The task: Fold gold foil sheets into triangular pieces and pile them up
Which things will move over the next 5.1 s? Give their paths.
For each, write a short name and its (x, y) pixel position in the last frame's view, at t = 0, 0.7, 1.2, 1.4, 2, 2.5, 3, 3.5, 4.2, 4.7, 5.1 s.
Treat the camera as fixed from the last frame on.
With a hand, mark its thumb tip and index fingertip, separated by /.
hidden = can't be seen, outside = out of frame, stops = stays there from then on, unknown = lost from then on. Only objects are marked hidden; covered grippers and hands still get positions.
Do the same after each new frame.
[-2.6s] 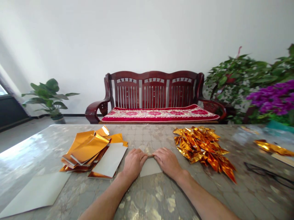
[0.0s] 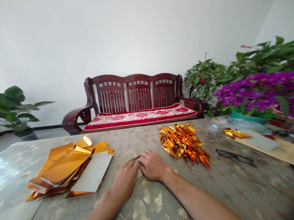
left hand: (134, 170)/(137, 172) (135, 174)/(138, 170) (136, 175)/(138, 170) (135, 173)/(138, 169) (137, 175)/(136, 167) stops

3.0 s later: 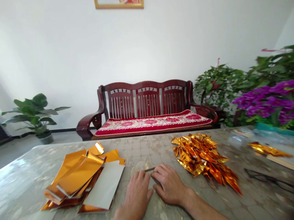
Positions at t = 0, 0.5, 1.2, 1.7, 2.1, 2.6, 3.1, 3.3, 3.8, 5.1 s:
left hand: (148, 189)/(150, 182) (148, 188)/(150, 182) (148, 187)/(149, 182) (148, 188)/(149, 182) (147, 188)/(148, 181) (147, 189)/(148, 182) (147, 193)/(148, 182) (145, 194)/(147, 183) (143, 191)/(147, 182) (145, 177)/(145, 186)
right hand: (156, 185)/(153, 180) (156, 185)/(153, 180) (156, 185)/(153, 180) (156, 185)/(154, 180) (155, 185)/(154, 180) (155, 184)/(155, 180) (156, 185)/(155, 181) (156, 187)/(155, 181) (155, 190)/(154, 181) (156, 173)/(156, 178)

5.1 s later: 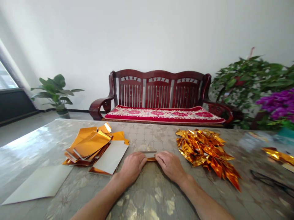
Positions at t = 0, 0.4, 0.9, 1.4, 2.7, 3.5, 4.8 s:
left hand: (146, 157)/(145, 164) (143, 157)/(142, 160) (140, 157)/(139, 159) (139, 155)/(138, 158) (140, 154)/(141, 157) (144, 159)/(145, 158) (153, 170)/(154, 158)
right hand: (156, 156)/(156, 161) (156, 155)/(156, 158) (156, 154)/(156, 158) (156, 153)/(156, 156) (156, 154)/(156, 155) (159, 153)/(159, 155) (159, 153)/(160, 155)

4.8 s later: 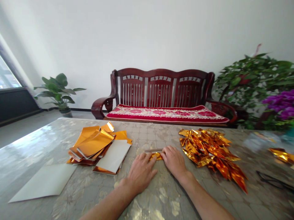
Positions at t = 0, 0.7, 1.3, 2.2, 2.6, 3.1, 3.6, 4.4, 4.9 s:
left hand: (157, 170)/(158, 158) (156, 169)/(158, 161) (152, 168)/(151, 158) (149, 164)/(152, 167) (147, 160)/(153, 159) (151, 157)/(151, 160) (152, 158)/(155, 157) (148, 156)/(153, 156) (150, 157)/(152, 159)
right hand: (163, 153)/(164, 154) (159, 167)/(153, 156) (158, 169)/(159, 155) (159, 159)/(158, 163) (159, 158)/(158, 162) (157, 159)/(158, 160) (157, 156)/(155, 158) (157, 155)/(157, 158) (159, 154)/(158, 158)

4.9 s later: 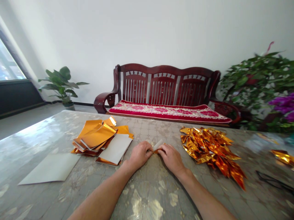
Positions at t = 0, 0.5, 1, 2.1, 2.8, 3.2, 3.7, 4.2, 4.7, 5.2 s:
left hand: (151, 151)/(153, 153) (149, 151)/(152, 153) (148, 153)/(152, 154) (152, 150)/(149, 154) (151, 151)/(149, 153) (150, 151)/(149, 154) (155, 154)/(157, 155) (156, 157)/(159, 157) (159, 159)/(159, 161) (160, 158)/(162, 156)
right hand: (159, 149)/(159, 153) (158, 151)/(158, 155) (158, 150)/(158, 154) (158, 149)/(158, 153) (159, 149)/(158, 150) (159, 149)/(159, 149) (160, 149)/(160, 149) (161, 148)/(162, 149) (167, 144)/(165, 145) (165, 146)/(163, 144)

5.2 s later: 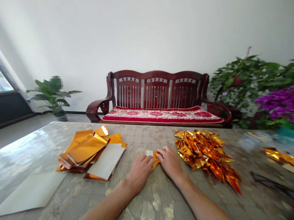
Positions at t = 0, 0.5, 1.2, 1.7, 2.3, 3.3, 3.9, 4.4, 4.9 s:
gold foil sheet with white back: (153, 158) (155, 159) (157, 162) (156, 162) (156, 163) (155, 165) stops
left hand: (154, 168)/(156, 164) (156, 170)/(157, 168) (158, 174)/(159, 170) (157, 174)/(159, 169) (156, 174)/(159, 165) (156, 173)/(155, 161) stops
right hand: (158, 154)/(156, 152) (160, 153)/(159, 154) (161, 155)/(160, 153) (160, 155)/(159, 156) (159, 156)/(159, 157) (158, 157)/(156, 158) (158, 158)/(155, 160) (157, 160)/(155, 161) (157, 161)/(156, 162)

